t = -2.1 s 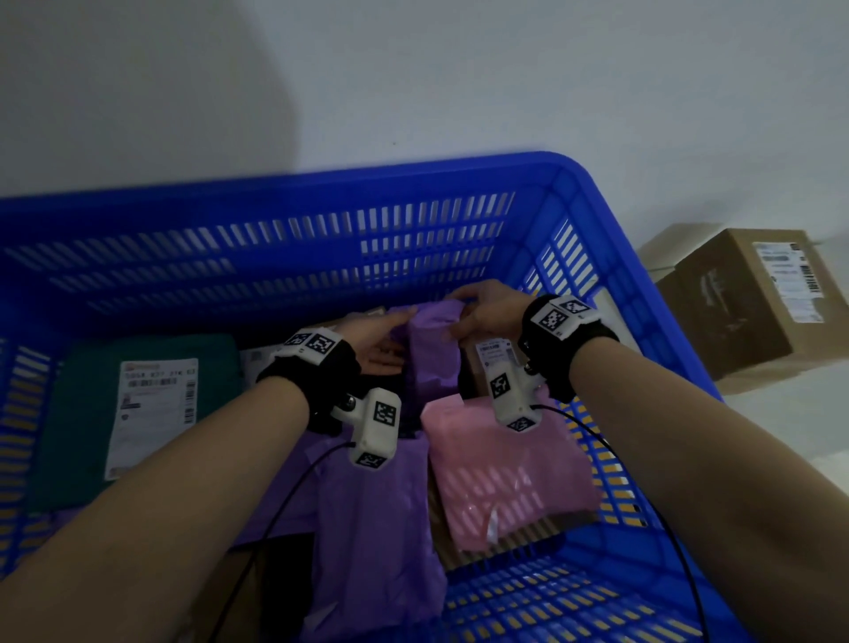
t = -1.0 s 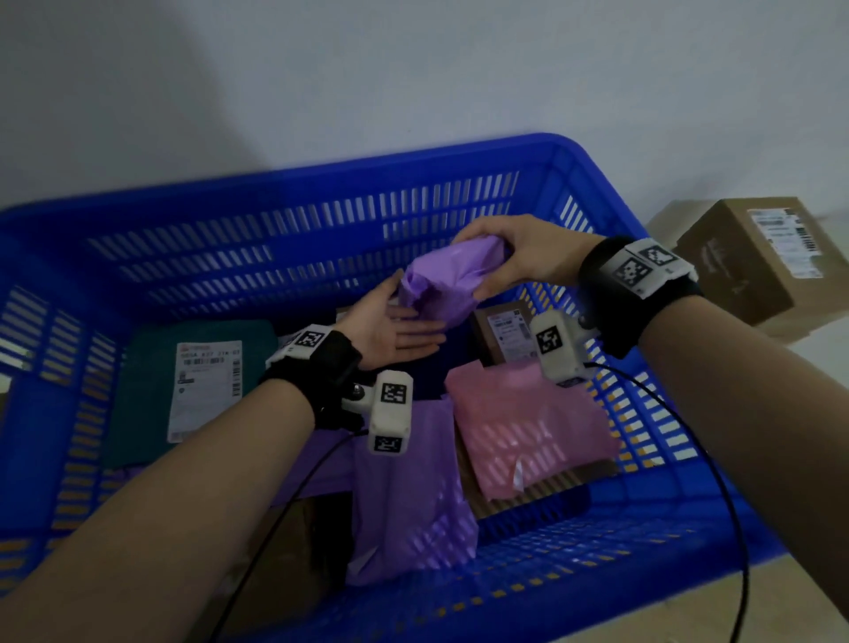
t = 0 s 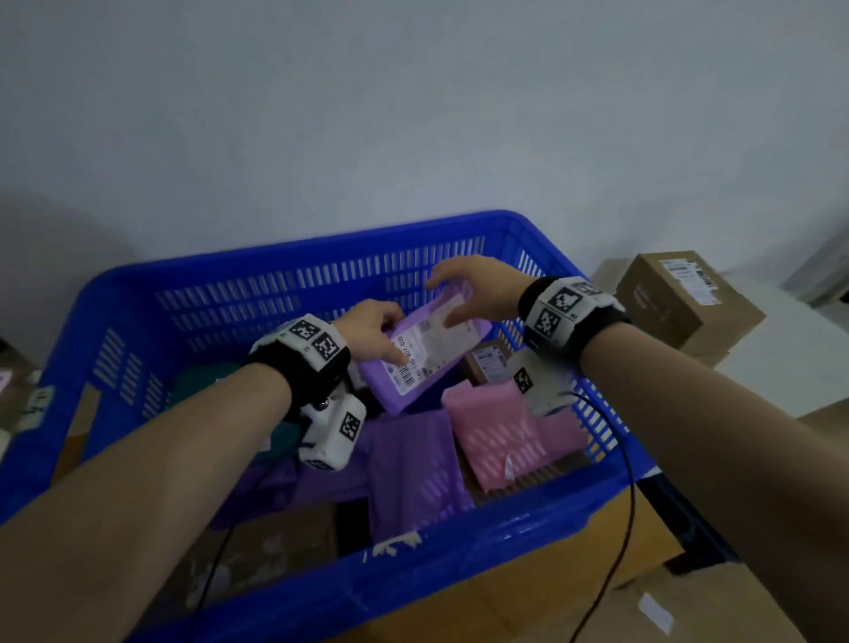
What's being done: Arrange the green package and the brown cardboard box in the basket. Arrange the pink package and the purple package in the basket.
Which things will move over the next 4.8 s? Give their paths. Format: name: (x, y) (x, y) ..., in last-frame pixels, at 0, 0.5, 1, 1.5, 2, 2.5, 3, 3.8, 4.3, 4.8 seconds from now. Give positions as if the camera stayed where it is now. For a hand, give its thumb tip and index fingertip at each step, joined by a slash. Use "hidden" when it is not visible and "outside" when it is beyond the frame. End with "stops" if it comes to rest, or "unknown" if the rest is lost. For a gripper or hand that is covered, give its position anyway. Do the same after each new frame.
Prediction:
small narrow purple package: (424, 349) (397, 308) (431, 250) (444, 270) (452, 307) (447, 334) (443, 338) (446, 345) (444, 338) (442, 346)
left hand: (408, 361)/(405, 336) (388, 307)/(394, 273) (408, 275)/(384, 259) (419, 300)/(409, 280) (433, 343)/(426, 323) (432, 375)/(425, 351) (438, 394)/(426, 371) (452, 391)/(454, 358) (448, 353)/(449, 350) (447, 381)/(460, 369)
right hand: (444, 321)/(426, 283) (427, 295)/(429, 283) (450, 268)/(458, 268) (465, 303)/(455, 272) (473, 343)/(464, 318) (463, 367)/(459, 349) (460, 392)/(432, 352) (481, 371)/(479, 346) (463, 361)/(476, 346) (466, 359)/(481, 347)

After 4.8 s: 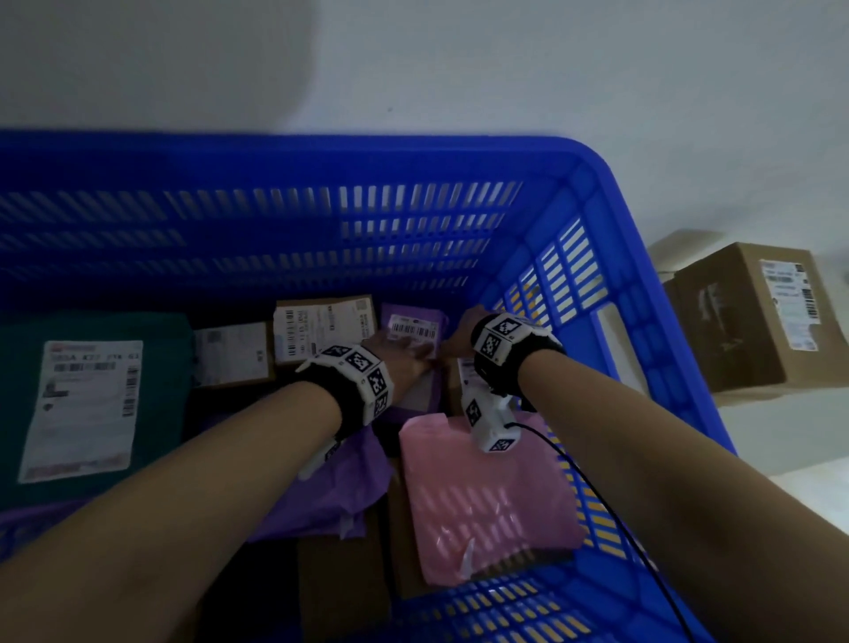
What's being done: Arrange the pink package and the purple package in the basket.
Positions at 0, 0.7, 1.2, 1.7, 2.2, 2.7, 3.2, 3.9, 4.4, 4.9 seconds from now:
small narrow purple package: (414, 355) (406, 358) (409, 400) stops
puffy purple mailer bag: (329, 484) (329, 484) (329, 484) (309, 465) (286, 453) (239, 349) (121, 295) (58, 131) (418, 325) (445, 328)
left hand: (415, 377)/(437, 356) (400, 350)/(417, 334) (265, 376)/(271, 356) (277, 449)/(276, 453) (273, 404)/(279, 393) (254, 375)/(238, 284) (97, 235)/(122, 217) (48, 190)/(87, 160) (356, 357)/(359, 361) (394, 334)/(392, 317)
right hand: (447, 343)/(472, 323) (436, 315)/(461, 301) (340, 385)/(362, 367) (356, 443)/(354, 416) (353, 392)/(350, 351) (336, 266)/(330, 257) (350, 171)/(357, 194) (320, 114)/(333, 75) (492, 280)/(520, 213) (491, 330)/(511, 299)

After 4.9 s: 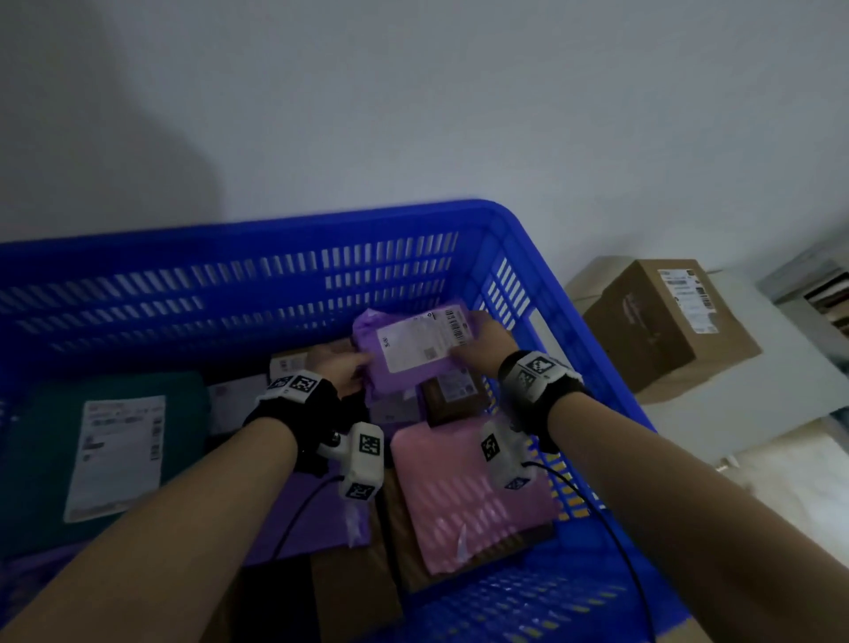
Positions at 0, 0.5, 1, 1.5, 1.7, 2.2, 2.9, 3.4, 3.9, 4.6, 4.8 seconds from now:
puffy purple mailer bag: (414, 345) (407, 352) (418, 364) (418, 364) (418, 364) (418, 364) (418, 364) (418, 364) (418, 364) hidden hidden
pink mailer bag: (471, 491) (471, 491) (471, 491) (459, 490) (455, 489) (398, 420) (301, 293) (295, 309) (289, 308) (411, 346) (418, 345)
left hand: (376, 361)/(373, 350) (367, 380)/(366, 364) (370, 391)/(368, 399) (408, 461)/(400, 470) (409, 473)/(408, 468) (352, 411)/(360, 381) (227, 292)/(234, 269) (199, 269)/(230, 289) (223, 314)/(215, 281) (372, 373)/(369, 350) (386, 368)/(379, 349)
right hand: (453, 347)/(467, 322) (453, 350)/(447, 337) (458, 369)/(476, 368) (489, 439)/(507, 428) (488, 451)/(505, 441) (462, 385)/(466, 387) (384, 308)/(381, 273) (384, 309)/(371, 273) (387, 280)/(378, 281) (433, 343)/(453, 302) (429, 350)/(438, 307)

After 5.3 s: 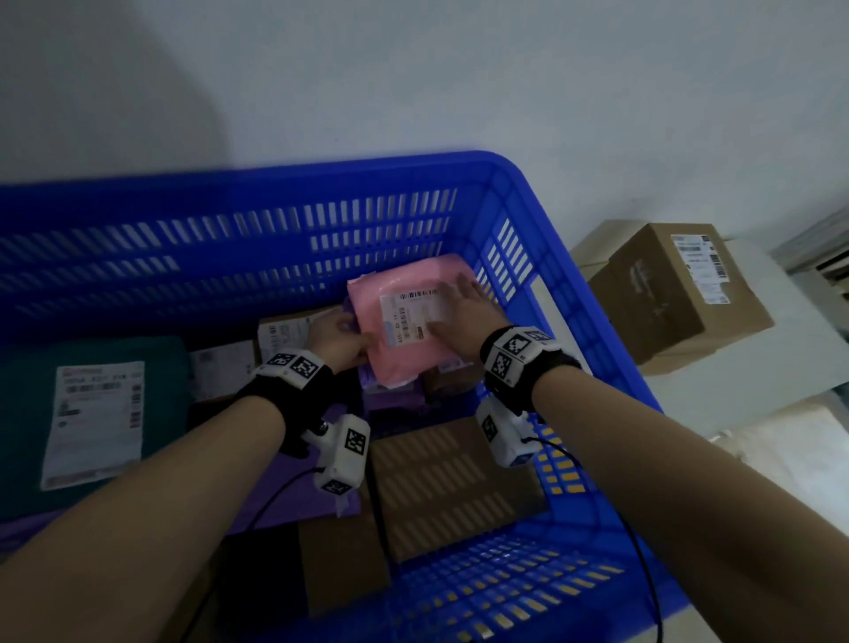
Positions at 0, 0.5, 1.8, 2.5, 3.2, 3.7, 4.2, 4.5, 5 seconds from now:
pink mailer bag: (413, 317) (416, 337) (405, 317) (400, 320) (405, 334) (400, 354) (392, 370) (377, 363) (315, 325)
left hand: (379, 342)/(369, 327) (366, 362)/(349, 341) (373, 313)/(374, 311) (362, 318)/(366, 320) (361, 350)/(350, 353) (371, 439)/(362, 453) (358, 406)/(355, 402) (330, 374)/(330, 363) (264, 334)/(275, 327)
right hand: (430, 323)/(443, 278) (472, 355)/(485, 353) (413, 328)/(420, 286) (407, 312)/(413, 281) (450, 303)/(469, 284) (491, 404)/(504, 411) (459, 375)/(465, 374) (426, 364)/(439, 363) (379, 313)/(386, 318)

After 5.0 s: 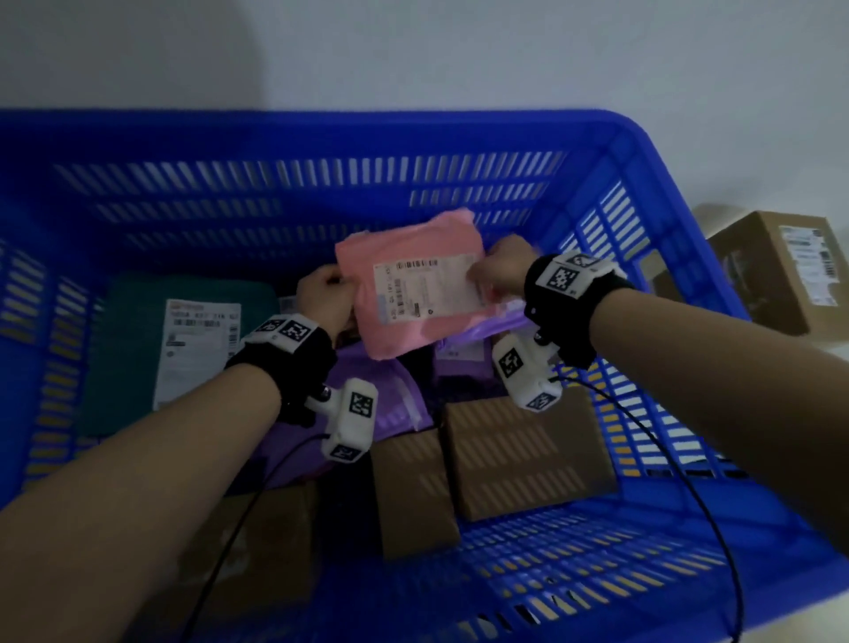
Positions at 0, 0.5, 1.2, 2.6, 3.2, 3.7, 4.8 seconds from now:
pink mailer bag: (415, 284) (363, 311) stops
brown cardboard box with label: (528, 452) (528, 452) (528, 452) (530, 417) (514, 265) (432, 233) (446, 228)
left hand: (356, 288)/(366, 282) (313, 292)/(311, 291) (451, 358)/(432, 367) (470, 376)/(454, 390) (390, 162)/(360, 193) (302, 213)/(290, 209) (308, 230)/(287, 184)
right hand: (471, 278)/(475, 284) (425, 299)/(427, 292) (560, 356)/(573, 368) (582, 353)/(593, 383) (625, 129)/(626, 175) (571, 219)/(522, 162) (542, 214)/(544, 124)

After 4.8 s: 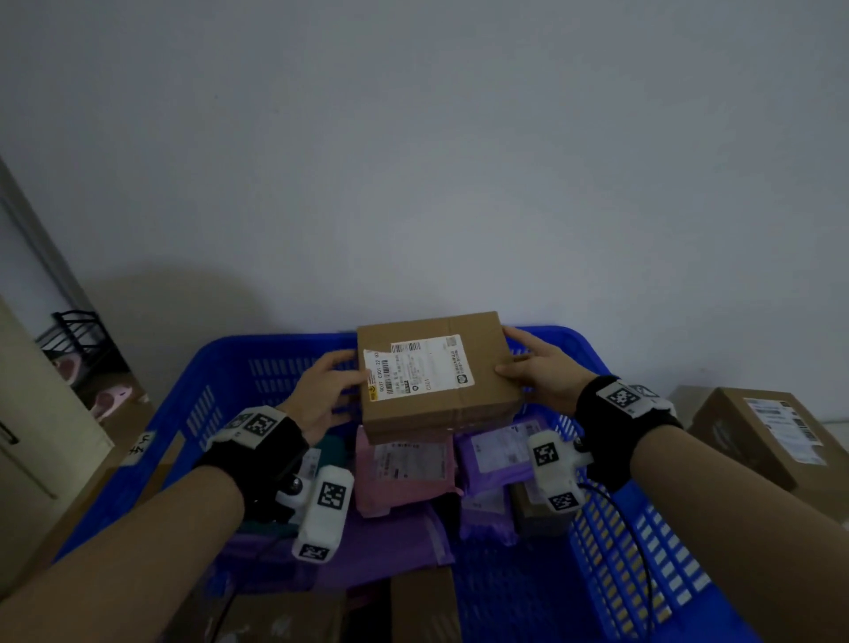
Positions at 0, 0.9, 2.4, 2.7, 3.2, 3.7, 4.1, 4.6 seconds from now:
brown cardboard box with label: (436, 373) (532, 521) (531, 596) stops
flat purple mailer bag: (378, 548) (378, 548) (378, 548) (381, 531) (383, 531) (387, 495) (374, 474) (392, 401)
left hand: (373, 376)/(366, 358) (468, 505)/(469, 499) (423, 513)/(431, 504) (371, 526)/(374, 512) (373, 561)/(380, 522) (382, 544)/(384, 500) (366, 461)/(356, 461) (383, 384)/(374, 382)
right hand: (495, 371)/(495, 330) (581, 484)/(557, 456) (473, 517)/(469, 494) (434, 529)/(440, 522) (431, 532)/(431, 523) (429, 483)/(427, 485) (417, 400)/(415, 415) (425, 365)/(427, 358)

